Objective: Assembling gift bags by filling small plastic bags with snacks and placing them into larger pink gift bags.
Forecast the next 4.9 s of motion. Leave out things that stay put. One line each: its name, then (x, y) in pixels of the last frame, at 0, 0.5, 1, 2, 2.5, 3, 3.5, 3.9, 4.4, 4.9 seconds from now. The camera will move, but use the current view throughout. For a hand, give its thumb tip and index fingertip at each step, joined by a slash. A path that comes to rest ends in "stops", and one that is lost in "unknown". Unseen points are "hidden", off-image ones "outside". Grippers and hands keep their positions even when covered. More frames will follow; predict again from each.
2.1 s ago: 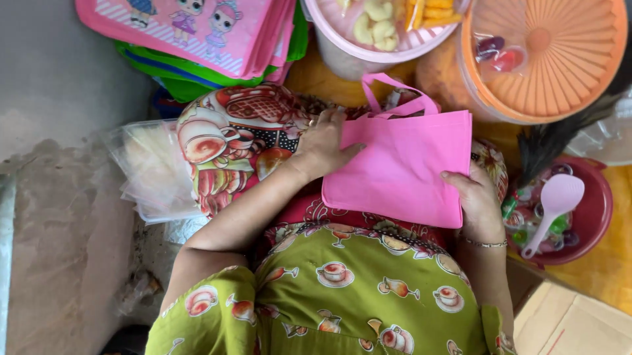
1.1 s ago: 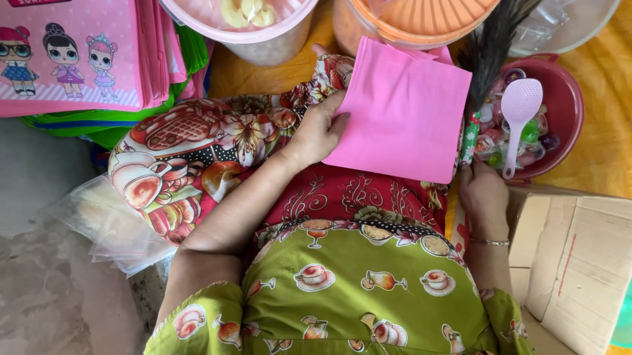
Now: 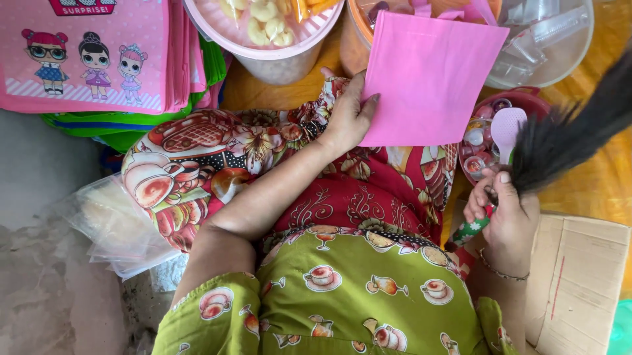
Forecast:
pink LOL gift bag: (430, 81) (417, 88) (414, 101) (455, 76) (434, 88) (421, 123) (408, 140) (406, 143) (398, 143) (405, 147)
feather duster: (558, 143) (485, 89) (456, 97) (430, 131) (503, 132) (499, 144) (473, 132) (424, 146) (454, 140) (533, 127)
left hand: (376, 95)/(377, 73) (374, 100)/(384, 84) (389, 102)/(406, 92) (387, 151)/(400, 142) (411, 145)/(413, 139) (405, 181)/(401, 184) (405, 204)/(400, 195) (404, 202)/(401, 191) (395, 189)/(389, 190) (397, 186)/(395, 180)
right hand: (497, 176)/(486, 177) (462, 173)/(457, 185) (450, 188)/(452, 197) (461, 207)/(465, 221) (473, 207)/(468, 221) (476, 205)/(470, 212) (458, 212)/(457, 224) (450, 219)/(458, 233) (446, 221)/(446, 238) (472, 204)/(460, 223)

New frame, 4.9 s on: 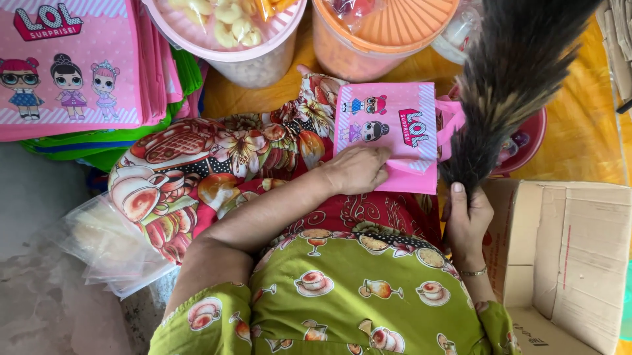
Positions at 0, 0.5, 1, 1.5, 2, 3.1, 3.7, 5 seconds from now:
pink LOL gift bag: (387, 133) (387, 133) (375, 132) (372, 133) (369, 134) (379, 129) (384, 145) (382, 123)
feather duster: (504, 94) (493, 83) (453, 72) (444, 77) (457, 84) (488, 73) (425, 59) (468, 60)
left hand: (383, 172)/(381, 167) (369, 158)/(368, 159) (407, 158)/(407, 128) (412, 153)/(409, 129) (411, 152)/(405, 129) (392, 131)/(393, 130) (378, 133)/(377, 130) (355, 90)/(358, 86)
right hand: (459, 181)/(450, 202) (420, 173)/(425, 180) (410, 174)/(416, 185) (412, 173)/(414, 180) (414, 177)/(416, 176) (433, 148)/(433, 169) (403, 135)/(402, 140) (416, 143)/(417, 157)

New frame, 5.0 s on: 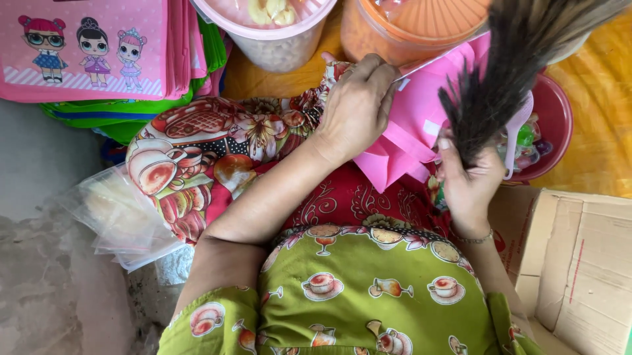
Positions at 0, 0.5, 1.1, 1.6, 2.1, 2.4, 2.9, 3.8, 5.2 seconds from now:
pink LOL gift bag: (415, 118) (364, 50) (406, 5) (618, 18) outside outside outside (274, 54) (294, 49)
feather duster: (513, 59) (486, 125) (493, 120) (523, 178) hidden hidden hidden (575, 96) (443, 39)
left hand: (392, 81)/(395, 78) outside (503, 24)/(505, 26) outside/(625, 148) outside outside outside outside (216, 13)/outside
right hand: (446, 141)/(446, 156) (490, 243)/(490, 260) (477, 207)/(475, 230) (492, 182)/(480, 201) (511, 173)/(490, 194) (508, 174)/(505, 183) (516, 167)/(542, 157) (544, 205)/(534, 214) (338, 118)/(345, 79)

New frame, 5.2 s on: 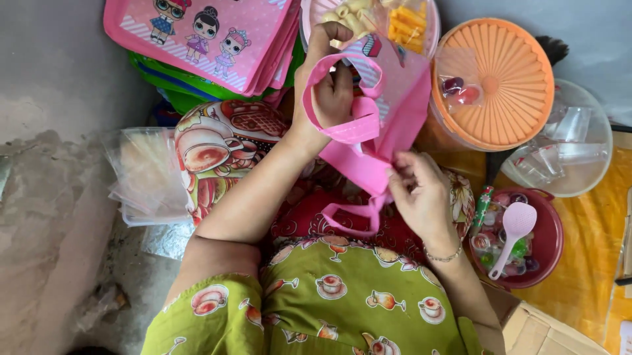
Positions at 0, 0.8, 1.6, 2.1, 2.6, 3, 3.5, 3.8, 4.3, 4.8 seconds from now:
pink LOL gift bag: (380, 113) (364, 119) (408, 145) (413, 159) (420, 145) (401, 147) (390, 145) (397, 152) (388, 152) (389, 154)
left hand: (336, 65)/(348, 48) (328, 74)/(333, 67) (356, 120)/(374, 98) (386, 110)/(383, 110) (379, 102)/(382, 85) (361, 88)/(366, 77) (371, 102)/(373, 87) (361, 106)/(375, 92) (375, 110)/(387, 104) (358, 106)/(360, 106)
right hand: (386, 177)/(405, 150) (348, 192)/(363, 146) (461, 169)/(461, 172) (478, 169)/(478, 175) (387, 174)/(400, 166) (422, 228)/(433, 224) (407, 165)/(408, 143) (412, 154)/(413, 130) (385, 141)/(388, 139) (396, 101)/(393, 103)

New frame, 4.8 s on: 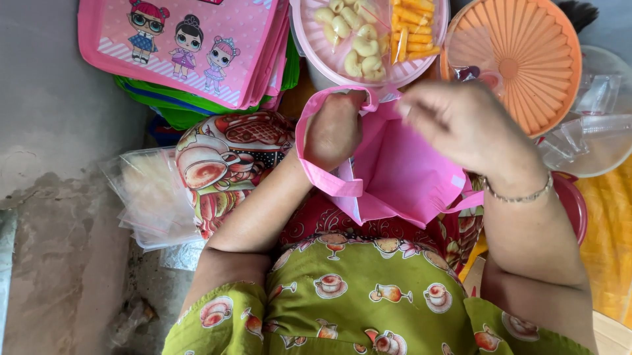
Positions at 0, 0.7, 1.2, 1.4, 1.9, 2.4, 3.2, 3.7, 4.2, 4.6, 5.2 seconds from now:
pink LOL gift bag: (400, 163) (398, 160) (399, 155) (395, 153) (396, 154) (378, 153) (395, 153) (398, 155) (393, 156) (392, 155) (381, 155)
packet of orange snack sticks: (413, 30) (467, 38) (385, 132) (383, 133) (376, 137) (366, 134) (373, 133) (376, 136) (374, 136) stops
packet of pale macaroni snacks: hidden hidden hidden hidden outside outside (371, 89) (374, 168) stops
packet of jelly cups: (472, 71) (472, 71) (472, 71) (472, 71) (472, 71) (472, 71) (472, 71) (472, 71) (498, 69) (401, 155) (391, 144)
left hand: (363, 114)/(365, 112) (377, 111)/(370, 112) (367, 109)/(372, 104) (370, 109)/(373, 104) (376, 107)/(373, 105) (370, 102)/(375, 97) (388, 94)/(375, 108) (371, 102)/(361, 117) (368, 106)/(357, 120) (377, 103)/(365, 120) (377, 109)/(367, 125)
right hand: (405, 113)/(402, 114) (458, 16)/outside (376, 156)/(391, 130) (374, 150)/(393, 122) outside outside (367, 178)/(364, 151) (442, 132)/(440, 123) (489, 70)/(488, 57) (399, 160)/(403, 150) (485, 241)/(462, 208)

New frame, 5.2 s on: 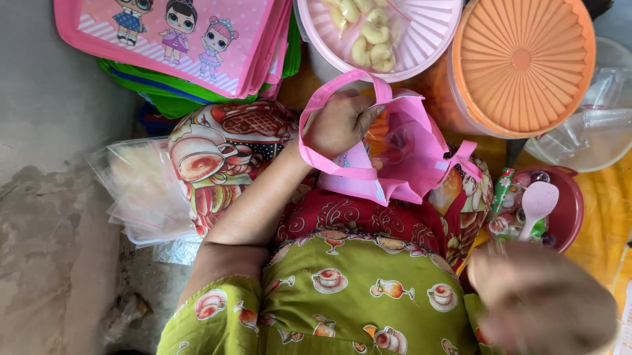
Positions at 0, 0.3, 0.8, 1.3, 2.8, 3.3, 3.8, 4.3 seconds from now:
pink LOL gift bag: (385, 153) (393, 151) (411, 151) (421, 154) (409, 134) (414, 135) (399, 146) (396, 156)
packet of orange snack sticks: (376, 136) (380, 132) (400, 135) (415, 137) (402, 121) (399, 123) (382, 139) (375, 152)
packet of pale macaroni snacks: (376, 164) (379, 162) (397, 167) (402, 169) (396, 151) (399, 155) (376, 169) hidden
packet of jelly cups: (397, 141) (404, 140) (431, 146) (447, 146) (434, 127) (431, 130) (413, 146) (406, 160)
left hand: (383, 104)/(372, 121) (388, 104)/(373, 122) (393, 110)/(375, 122) (393, 154)/(382, 116) (382, 173)/(363, 146) (384, 167)/(379, 146) (376, 201)/(362, 183) (355, 215)/(355, 184)

